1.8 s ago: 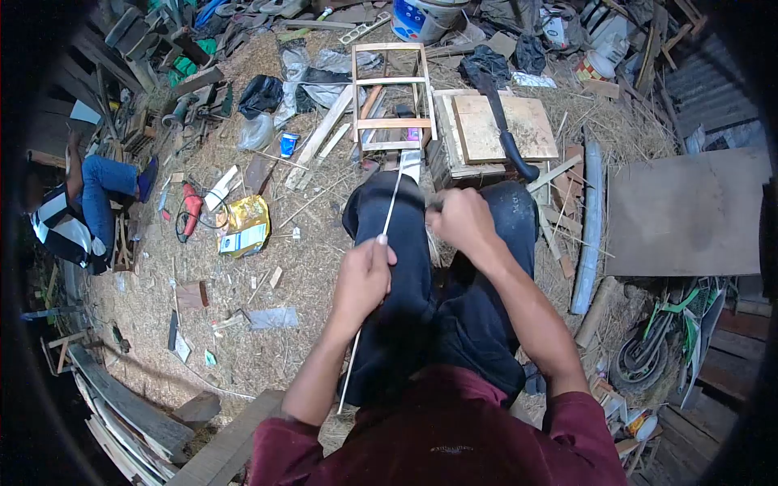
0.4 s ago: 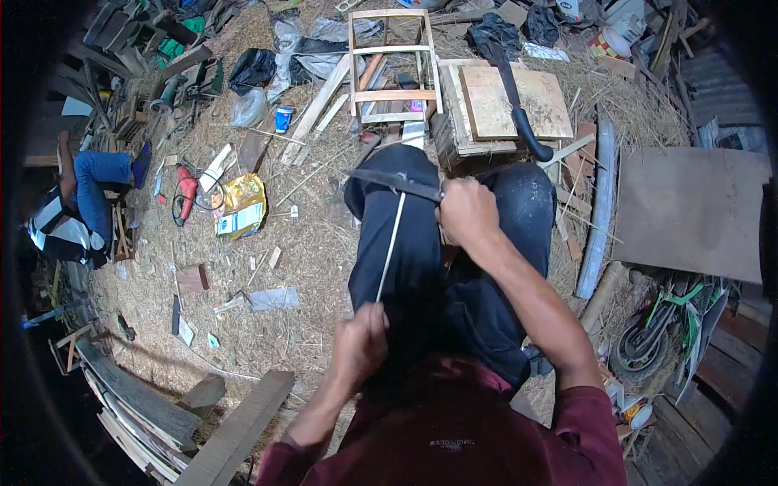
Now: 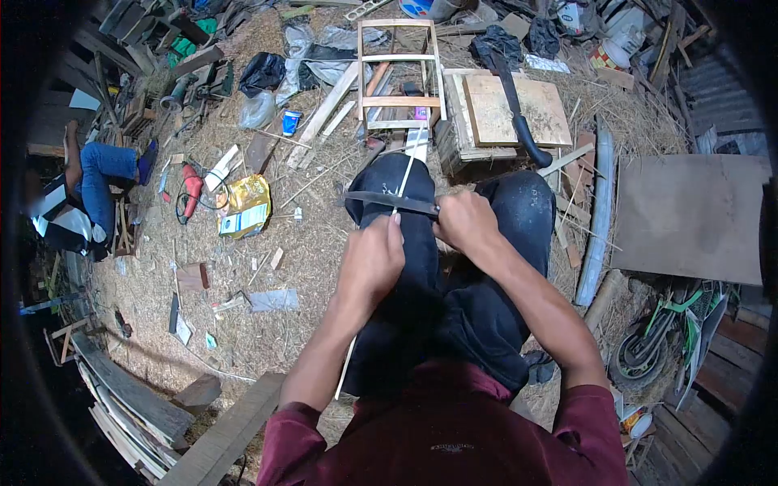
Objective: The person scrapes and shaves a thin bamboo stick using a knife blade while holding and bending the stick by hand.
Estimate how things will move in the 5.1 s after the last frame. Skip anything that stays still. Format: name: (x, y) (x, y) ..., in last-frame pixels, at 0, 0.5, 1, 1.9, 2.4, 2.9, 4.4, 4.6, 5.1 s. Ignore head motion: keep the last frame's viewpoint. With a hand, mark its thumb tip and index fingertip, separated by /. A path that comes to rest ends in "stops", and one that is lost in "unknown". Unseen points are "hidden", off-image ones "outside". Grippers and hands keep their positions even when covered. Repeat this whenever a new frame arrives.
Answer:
thin bamboo stick: (381, 258) (380, 279) (372, 306) (387, 259) (381, 294) (387, 278) (391, 261) (394, 253) (389, 265)
knife with a narrow steel blade: (407, 204) (411, 200) (419, 184) (412, 200) (417, 199) (420, 192) (411, 201) (410, 204) (426, 175)
left hand: (396, 216)/(393, 236) (383, 275)/(381, 289) (375, 303)/(377, 322) (396, 227)/(398, 250) (381, 290)/(384, 311) (392, 252)/(401, 283) (400, 231)/(400, 255) (403, 229)/(400, 249) (391, 261)/(393, 283)
right hand: (444, 219)/(447, 217) (445, 211)/(450, 211) (453, 203)/(454, 201) (448, 217)/(451, 212) (449, 211)/(455, 209) (449, 209)/(456, 206) (442, 214)/(447, 208) (445, 214)/(451, 208) (446, 194)/(451, 187)

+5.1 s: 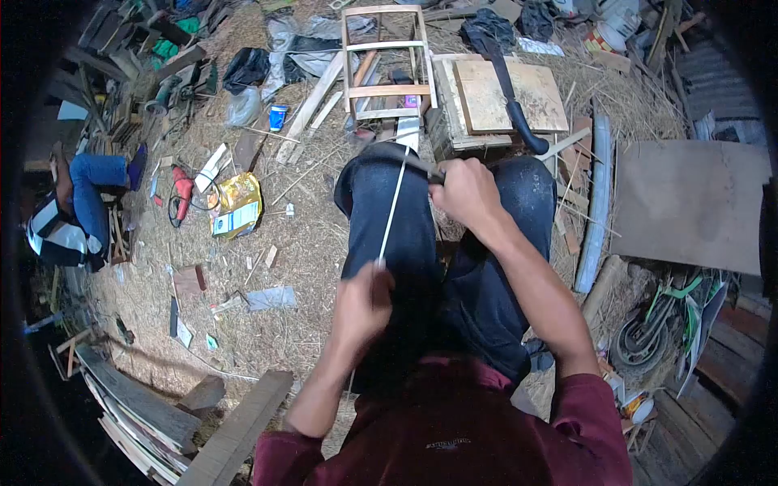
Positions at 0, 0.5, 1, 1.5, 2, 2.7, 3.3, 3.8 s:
thin bamboo stick: (379, 269) (379, 289) (377, 268) (380, 264) (371, 292) (383, 261) (376, 266) (375, 263)
knife with a narrow steel blade: (416, 169) (417, 164) (420, 170) (409, 197) (423, 149) (420, 167) (402, 195) (403, 194)
left hand: (381, 264)/(385, 285) (379, 292)/(379, 304) (387, 236)/(385, 256) (388, 239)/(388, 255) (374, 289)/(374, 304) (386, 259)/(383, 269) (385, 227)/(387, 255) (386, 244)/(385, 265)
right hand: (438, 188)/(443, 181) (446, 190)/(455, 187) (441, 190)/(448, 187) (447, 203)/(451, 202) (453, 176)/(458, 175) (449, 184)/(453, 184) (441, 202)/(444, 201) (440, 200)/(441, 193)

